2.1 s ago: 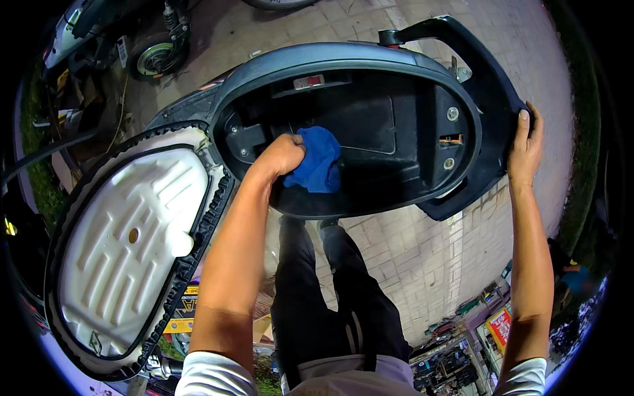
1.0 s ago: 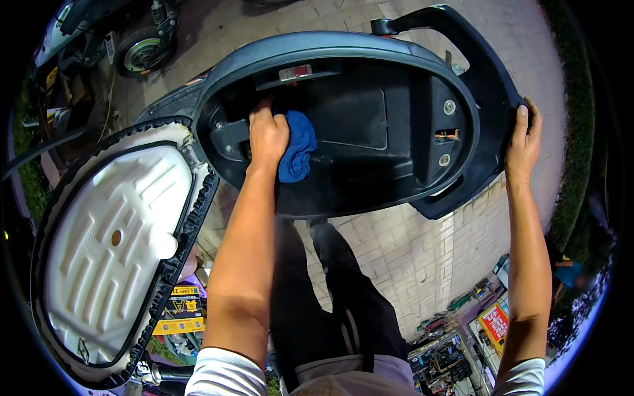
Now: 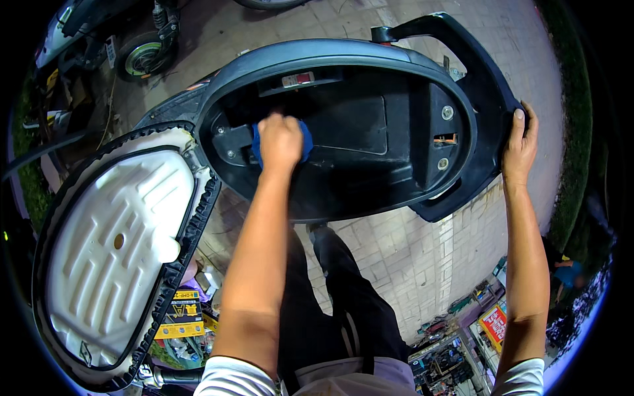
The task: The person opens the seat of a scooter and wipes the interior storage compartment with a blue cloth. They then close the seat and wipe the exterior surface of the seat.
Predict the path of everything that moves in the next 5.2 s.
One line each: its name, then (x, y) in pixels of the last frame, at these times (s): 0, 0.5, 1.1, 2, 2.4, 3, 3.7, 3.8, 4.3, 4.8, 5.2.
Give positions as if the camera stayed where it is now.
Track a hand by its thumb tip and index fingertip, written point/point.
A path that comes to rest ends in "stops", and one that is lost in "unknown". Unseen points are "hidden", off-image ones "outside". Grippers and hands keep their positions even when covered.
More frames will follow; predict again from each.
blue cloth: (302, 142) (271, 147) (310, 147) (315, 146) (321, 145) (334, 138) (345, 143) (344, 137) (342, 152) (276, 141) (308, 140)
left hand: (290, 117)/(288, 106) (319, 124)/(317, 106) (376, 170)/(382, 133) (378, 162)/(368, 140) (383, 140)/(384, 132) (441, 151)/(402, 99) (451, 199)/(449, 153) (458, 173)/(446, 123) (413, 226)/(415, 188) (322, 164)/(306, 144) (373, 149)/(369, 120)

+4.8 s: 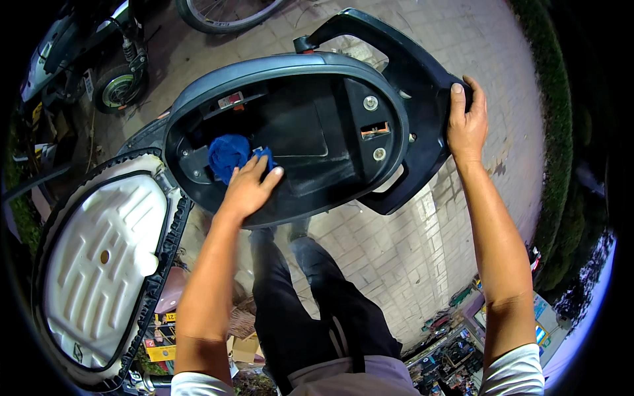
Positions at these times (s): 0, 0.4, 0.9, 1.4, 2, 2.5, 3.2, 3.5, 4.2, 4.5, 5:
blue cloth: (233, 156) (257, 152) (256, 157) (236, 149) (262, 158) (264, 158) (266, 158) (266, 161) (260, 162) (260, 160) (191, 171)
left hand: (277, 172)/(263, 157) (317, 152)/(313, 125) (311, 175)/(321, 154) (252, 173)/(255, 159) (329, 182)/(344, 155) (332, 165)/(330, 153) (341, 162)/(342, 156) (345, 176)/(348, 168) (308, 185)/(305, 182) (307, 192)/(302, 185) (127, 207)/(123, 212)

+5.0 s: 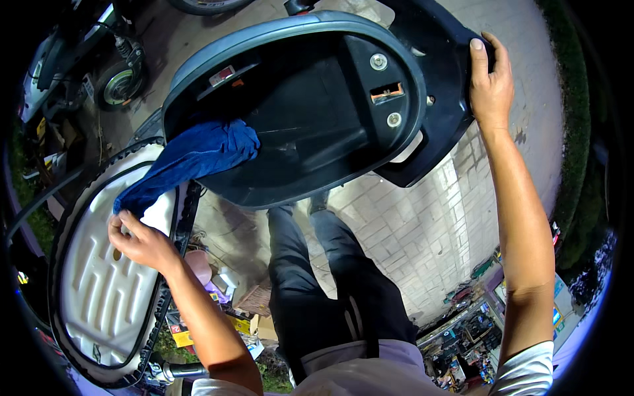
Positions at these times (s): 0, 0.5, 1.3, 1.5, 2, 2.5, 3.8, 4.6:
blue cloth: (193, 156) (229, 144) (214, 141) (209, 138) (228, 142) (234, 143) (288, 126) (273, 129)
left hand: (131, 203)/(129, 208) (299, 132)/(299, 123) (267, 136)/(269, 131) (251, 136)/(249, 132) (279, 148)/(279, 147) (286, 152)/(286, 143) (290, 122)/(288, 106) (274, 125)/(280, 112)
right hand: (475, 43)/(485, 35) (476, 41)/(485, 32) (479, 41)/(487, 34) (478, 40)/(486, 31) (476, 41)/(484, 31) (478, 41)/(486, 32) (475, 41)/(484, 35) (301, 111)/(302, 100)

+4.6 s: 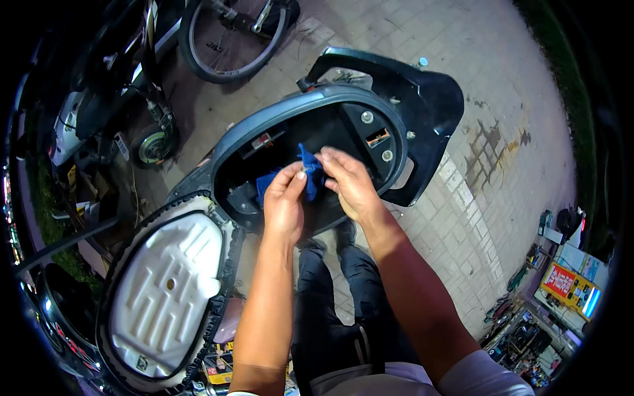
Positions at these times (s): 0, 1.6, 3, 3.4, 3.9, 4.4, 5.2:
blue cloth: (305, 176) (301, 192) (292, 180) (303, 196) (318, 219) (289, 253) (280, 205)
left hand: (306, 173)/(309, 163) (263, 147)/(259, 139) (275, 121)/(273, 122) (261, 116)/(258, 115) (212, 244)/(223, 229) (159, 17)/(186, 1) (247, 101)/(245, 108)
right hand: (324, 160)/(323, 152) (324, 151)/(331, 146) (312, 143)/(317, 144) (303, 150)/(304, 150) (296, 258)/(296, 237) (245, 334)/(245, 326) (309, 146)/(315, 142)

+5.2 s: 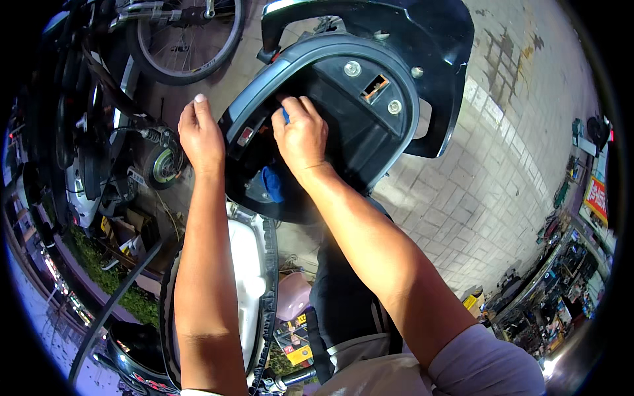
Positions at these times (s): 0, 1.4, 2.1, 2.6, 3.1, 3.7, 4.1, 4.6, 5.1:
blue cloth: (272, 178) (261, 150) (260, 148) (260, 147) (245, 169) (244, 162) (247, 172) (296, 175) (299, 185)
left hand: (199, 97)/(206, 102) (189, 105)/(201, 114) (196, 102)/(207, 115) stops
right hand: (278, 110)/(282, 103) (268, 132)/(272, 121) (254, 153)/(265, 130) (261, 144)/(268, 120) (257, 140)/(251, 137) (254, 139)/(254, 130) (251, 141)/(254, 136) (263, 131)/(265, 129) (261, 129)/(265, 133)

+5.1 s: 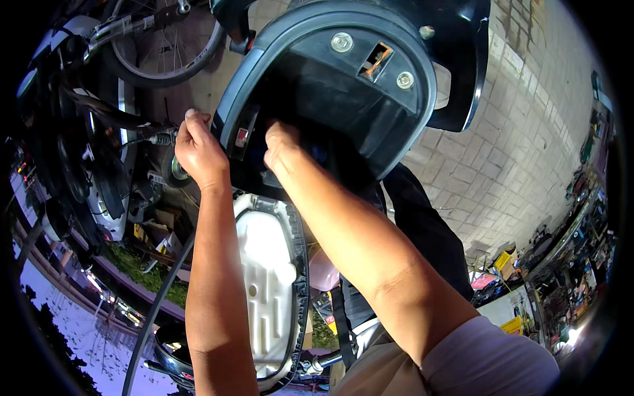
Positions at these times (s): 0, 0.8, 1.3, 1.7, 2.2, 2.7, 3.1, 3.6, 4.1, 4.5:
blue cloth: (316, 169) (323, 207) (429, 146) (391, 149) (370, 162) (374, 163) (354, 162) (317, 187) (313, 193) (369, 180)
left hand: (189, 110)/(209, 118) (189, 149)/(197, 139) (423, 191)/(405, 168) (364, 176)/(386, 144) (339, 206)/(349, 182) (347, 204)/(357, 181) (330, 203)/(337, 182) (318, 222)/(319, 201) (318, 228)/(322, 208) (366, 214)/(377, 195)
right hand: (268, 113)/(273, 115) (359, 203)/(357, 200) unknown

